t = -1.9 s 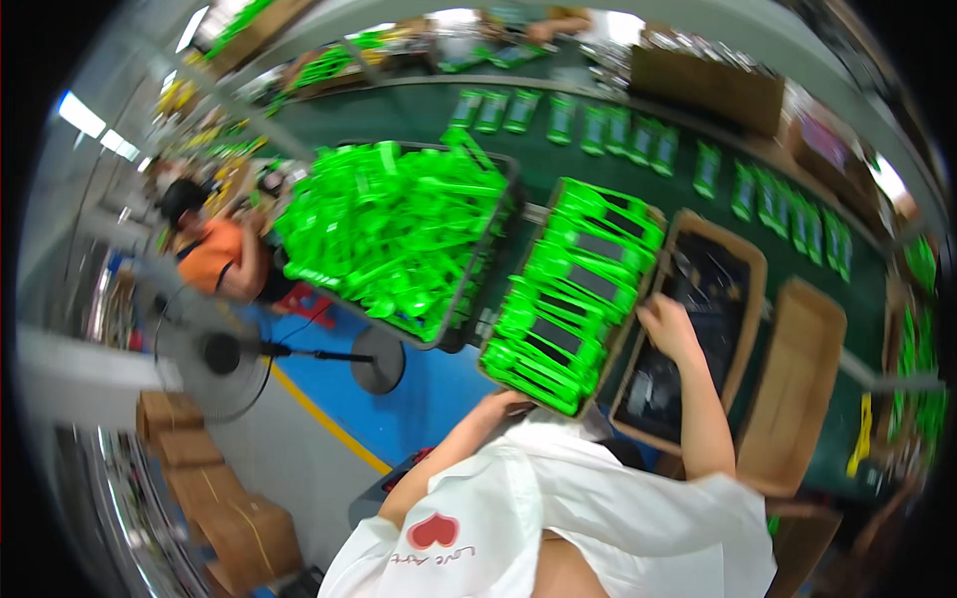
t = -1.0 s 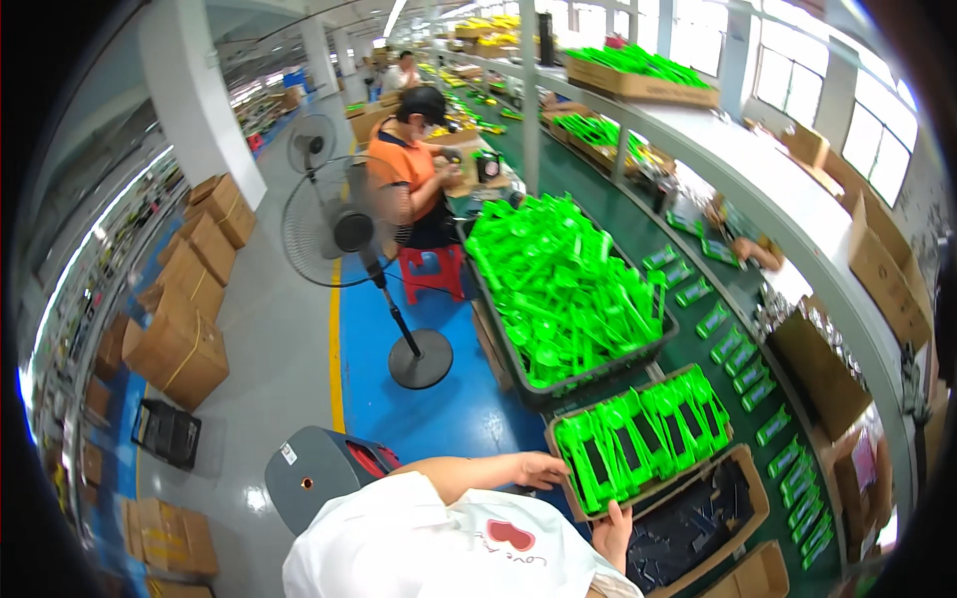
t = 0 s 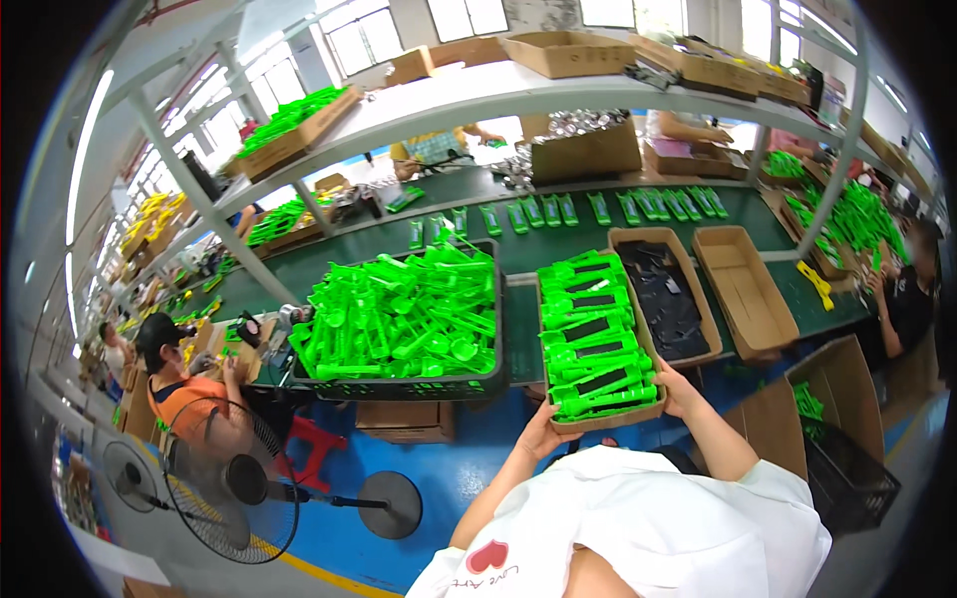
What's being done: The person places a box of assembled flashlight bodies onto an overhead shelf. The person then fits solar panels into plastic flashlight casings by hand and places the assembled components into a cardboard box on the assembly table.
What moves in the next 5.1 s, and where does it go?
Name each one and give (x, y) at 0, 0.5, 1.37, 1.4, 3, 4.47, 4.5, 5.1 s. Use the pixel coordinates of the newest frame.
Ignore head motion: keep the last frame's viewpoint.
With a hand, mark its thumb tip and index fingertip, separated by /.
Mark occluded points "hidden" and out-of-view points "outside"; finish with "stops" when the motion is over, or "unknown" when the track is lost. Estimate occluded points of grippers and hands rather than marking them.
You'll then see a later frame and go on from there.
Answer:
cardboard box of assembled green flashlight bodies: (597, 341) (553, 275) (464, 94) (465, 93) (460, 83) stops
small silver reflector cup: hidden hidden hidden hidden hidden (381, 217) (386, 216) (469, 220)
left hand: (556, 406)/(564, 392) (473, 380)/(492, 351) (389, 113)/(418, 121) (390, 109)/(420, 118) (258, 202)/(246, 193) (242, 201)/(232, 195) (239, 202)/(228, 198) (365, 102)/(370, 105)
right hand: (650, 382)/(642, 349) (668, 319)/(633, 275) (537, 73)/(523, 79) (535, 71)/(522, 78) (376, 97)/(375, 88) (392, 206)/(384, 197) (397, 206)/(388, 197) (485, 213)/(471, 202)

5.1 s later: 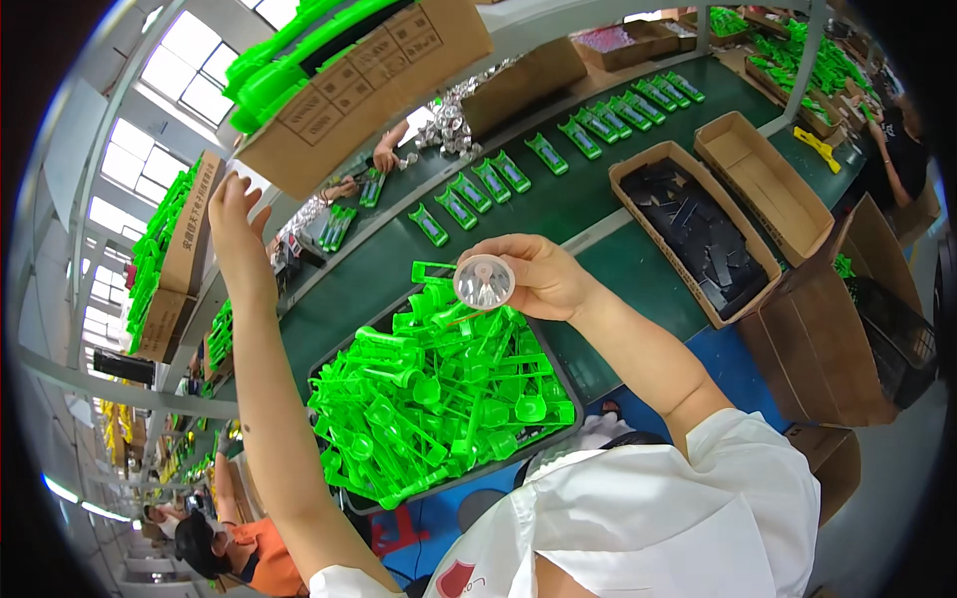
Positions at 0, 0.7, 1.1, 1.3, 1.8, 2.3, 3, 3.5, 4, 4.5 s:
cardboard box of assembled green flashlight bodies: (351, 82) (270, 94) (275, 98) (260, 111) (271, 130) (280, 104) (219, 197) (229, 202) (222, 197) (222, 190)
small silver reflector cup: (483, 281) (531, 282) (574, 294) (602, 327) (609, 334) (613, 333) (618, 326) (559, 124) hidden hidden
green flashlight body: hidden hidden hidden hidden hidden hidden (395, 28) (395, 28) (391, 36) (358, 66)
left hand: (226, 182)/(238, 174) (225, 148)/(263, 129) (216, 157)/(241, 129) (209, 156)/(233, 130) (210, 147)/(253, 119) (183, 200)/(207, 183) (150, 294)/(178, 272) (156, 318)/(172, 305) (171, 292)/(193, 271) (195, 263)/(150, 255)
right hand: (502, 261)/(471, 250) (554, 269)/(540, 273) (582, 307)/(581, 291) (608, 330)/(602, 303) (615, 346)/(615, 325) (606, 343)/(607, 328) (609, 333)/(613, 318) (564, 101)/(555, 94) (415, 14)/(411, 16) (338, 50)/(338, 48)

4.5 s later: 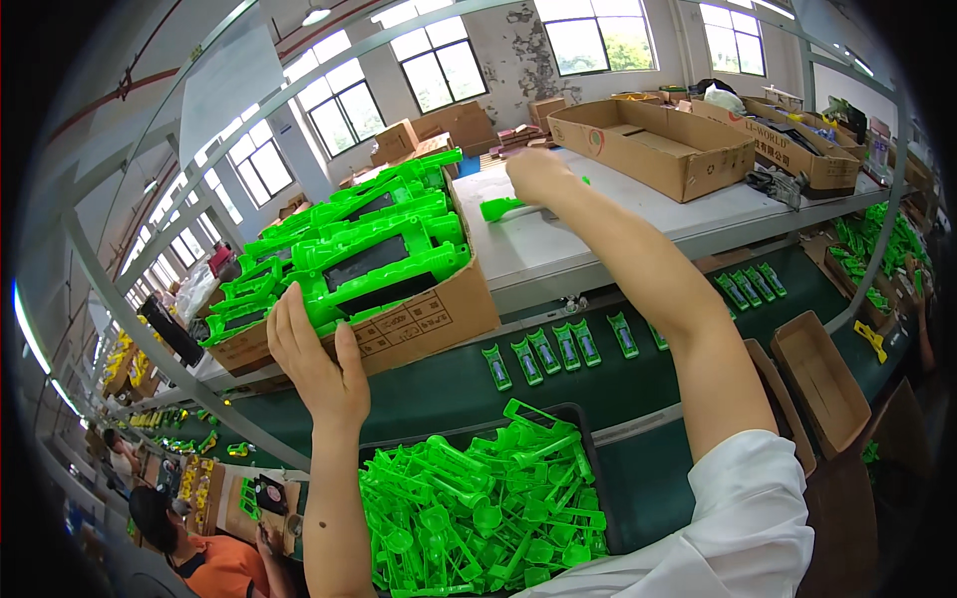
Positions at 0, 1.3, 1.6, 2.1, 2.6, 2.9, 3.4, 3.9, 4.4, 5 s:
green flashlight body: (526, 202) (404, 150) hidden hidden hidden (375, 179) (346, 195) (479, 189) (548, 187) hidden
left hand: (338, 328)/(291, 290) (360, 281)/(330, 247) (354, 282)/(327, 248) (352, 274)/(328, 245) (369, 279)/(336, 253) (376, 273)/(340, 250) (379, 273)/(343, 250) (370, 273)/(335, 248) (369, 276)/(335, 250) (371, 270)/(337, 243)
right hand: (517, 180)/(515, 176) (447, 160)/(446, 151) (405, 153)/(406, 145) (502, 132)/(493, 123) (373, 149)/(360, 146) (387, 179)/(376, 170) (341, 189)/(345, 168) (416, 156)/(434, 170) (526, 204)/(530, 182) (363, 152)/(376, 133)

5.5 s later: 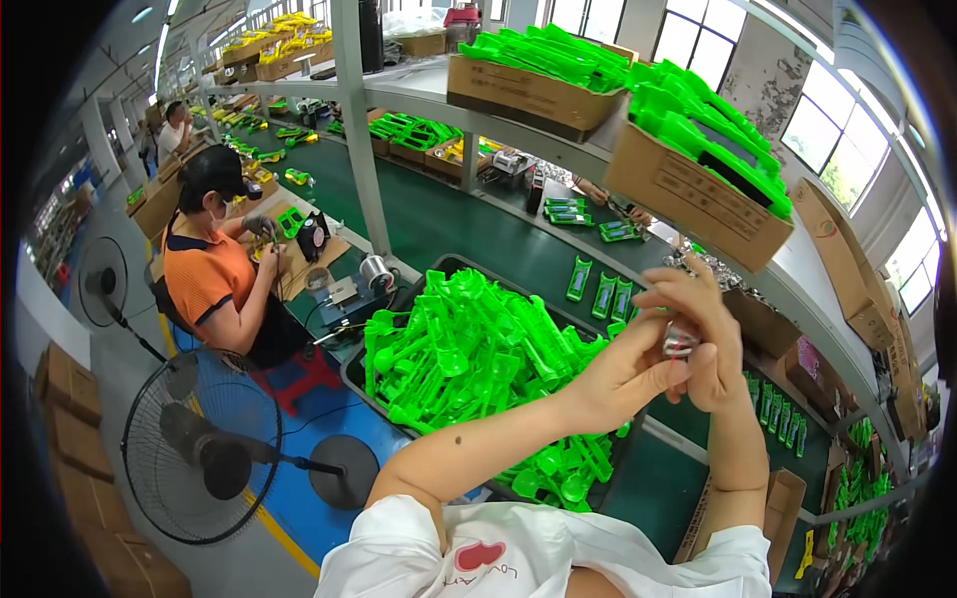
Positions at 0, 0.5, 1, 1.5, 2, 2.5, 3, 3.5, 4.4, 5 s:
small silver reflector cup: (680, 341) (395, 87) (418, 68) hidden hidden hidden hidden hidden hidden hidden
shallow plain cardboard box: (783, 520) (783, 520) (783, 520) (783, 520) (783, 520) (783, 520) (783, 520) (783, 520) (780, 518) (675, 466)
left hand: (685, 354)/(694, 325) (391, 96)/(388, 99) (396, 72)/(380, 63) (706, 564)/(713, 554) unknown
right hand: (702, 349)/(663, 283) (663, 399)/(697, 357) (677, 558)/(713, 534) outside unknown

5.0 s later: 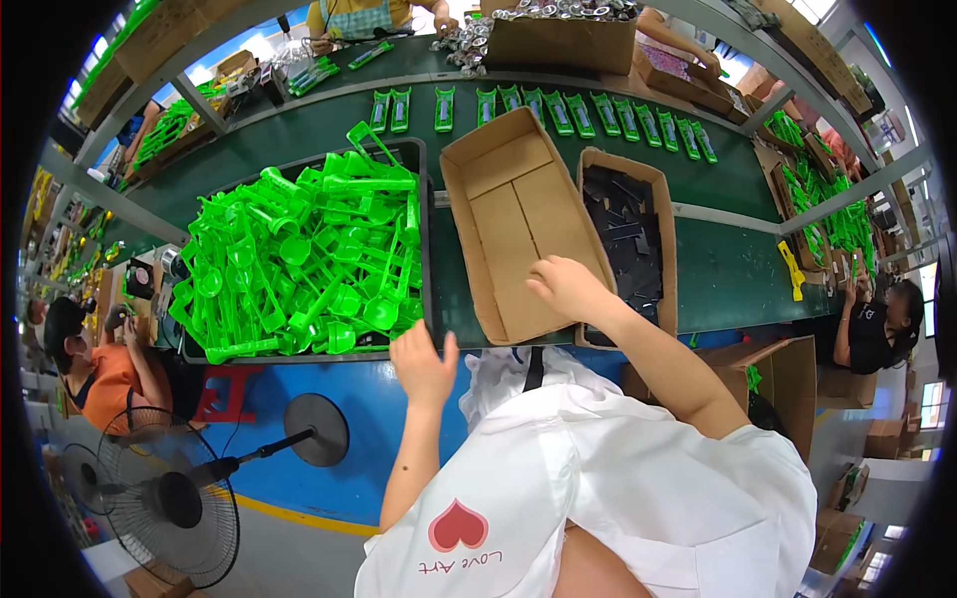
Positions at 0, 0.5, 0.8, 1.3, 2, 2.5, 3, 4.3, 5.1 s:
shallow plain cardboard box: (523, 224) (504, 248) (504, 261) stops
green plastic flashlight casing: hidden hidden hidden (294, 295) (473, 265) (521, 257) (498, 303) (541, 328) (496, 179)
black rectangular solar panel: hidden hidden hidden hidden (594, 274) (552, 291) (535, 307) (545, 327) (501, 178)
left hand: (440, 332)/(419, 320) (423, 334)/(408, 324) (402, 244)/(387, 239) (293, 287)/(285, 270) (494, 303)/(495, 291) (511, 288)/(527, 285) (472, 311)/(472, 302) (538, 332)/(518, 332) (478, 234)/(480, 214)
right hand: (525, 285)/(531, 275) (505, 365)/(493, 353) (517, 386)/(510, 365) (611, 266)/(614, 268) (587, 269)/(601, 269) (563, 299)/(572, 297) (560, 301)/(565, 311) (547, 325)/(568, 315) (593, 303)/(608, 301)

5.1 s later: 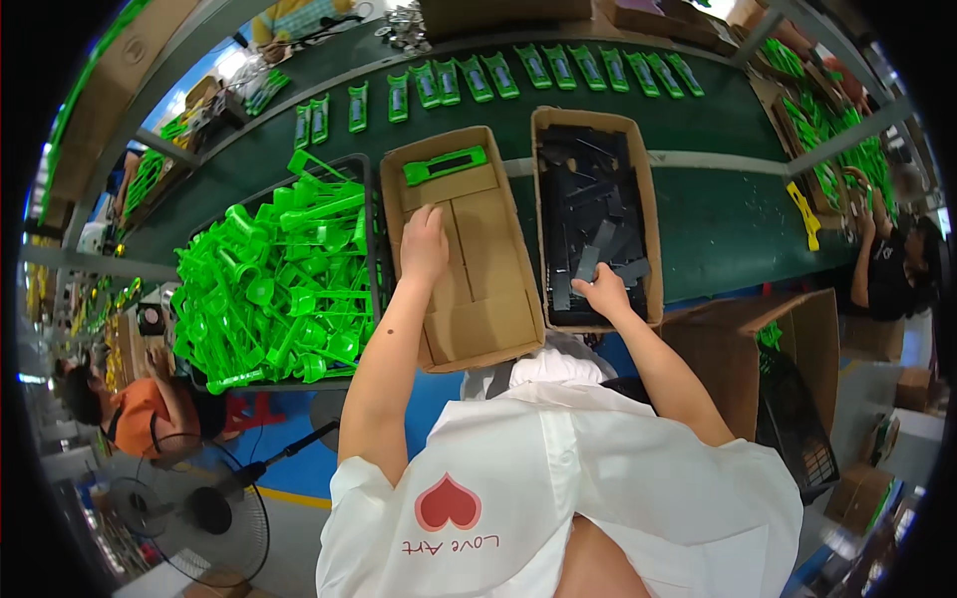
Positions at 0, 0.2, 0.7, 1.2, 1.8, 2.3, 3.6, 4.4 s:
green plastic flashlight casing: hidden hidden hidden (273, 256) (270, 227) (282, 257) (451, 279) (468, 328)
black rectangular solar panel: (588, 265) (588, 265) (593, 261) (591, 268) (588, 263) (590, 261) (486, 304) (481, 321)
left hand: (433, 233)/(431, 213) (337, 187)/(330, 159) (356, 239)/(332, 226) (304, 262)/(290, 256) (284, 223)/(257, 239) (314, 259)/(292, 258) (428, 315)/(443, 301) (442, 335)/(448, 329)
right hand: (572, 284)/(591, 278) (573, 283)/(593, 276) (580, 277)/(600, 279) (580, 279)/(600, 283) (575, 279)/(596, 283) (577, 275)/(596, 279) (503, 300)/(506, 304) (501, 310)/(522, 308)

